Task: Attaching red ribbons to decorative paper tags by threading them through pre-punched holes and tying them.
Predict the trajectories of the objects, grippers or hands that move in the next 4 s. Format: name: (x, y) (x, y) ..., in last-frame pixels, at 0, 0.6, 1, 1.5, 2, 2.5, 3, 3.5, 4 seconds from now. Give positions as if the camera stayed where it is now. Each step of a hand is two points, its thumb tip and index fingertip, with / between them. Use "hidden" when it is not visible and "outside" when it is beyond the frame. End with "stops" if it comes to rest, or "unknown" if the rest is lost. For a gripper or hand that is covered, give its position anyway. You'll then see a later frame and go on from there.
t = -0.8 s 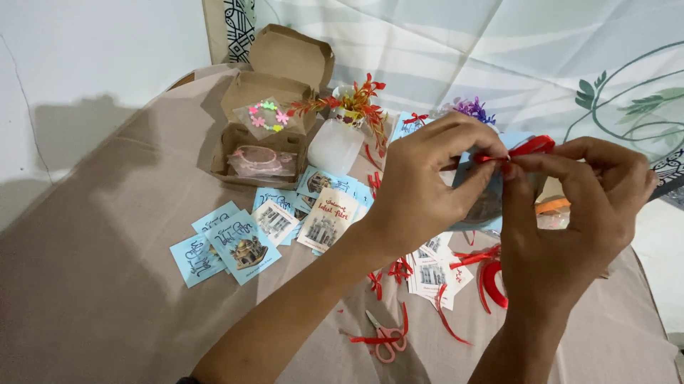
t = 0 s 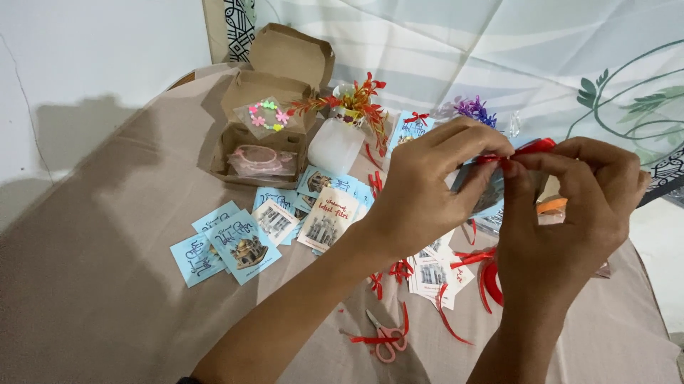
light blue mosque-print paper tag: (489, 186) (489, 186) (497, 182) (492, 179) (482, 184) (491, 187) (492, 195) stops
right hand: (513, 148)/(520, 162) (520, 156)/(522, 164) (521, 164)/(519, 164) (518, 153)/(517, 155) (527, 163)/(523, 169) (524, 156)/(518, 166) (524, 167)/(520, 166) (516, 164)/(565, 144) (514, 163)/(560, 148)

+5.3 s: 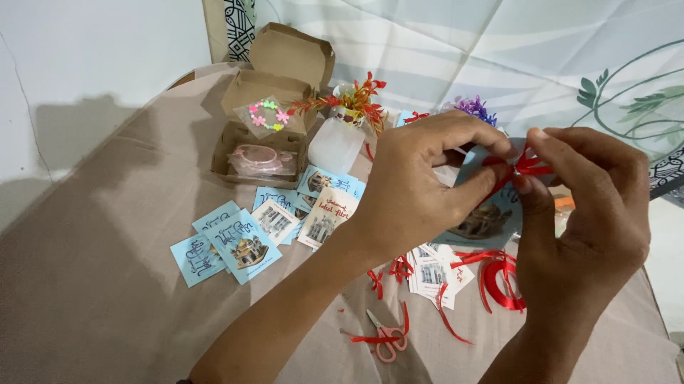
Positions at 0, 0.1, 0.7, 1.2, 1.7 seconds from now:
light blue mosque-print paper tag: (494, 198) (492, 199) (478, 195) (472, 191) (474, 191)
red ribbon bow: (517, 167) (517, 168) (510, 164) (503, 165) (502, 166)
right hand: (529, 159)/(535, 136) (527, 163)/(541, 140) (529, 163)/(523, 158) (510, 163)/(513, 167) (517, 164)/(513, 165)

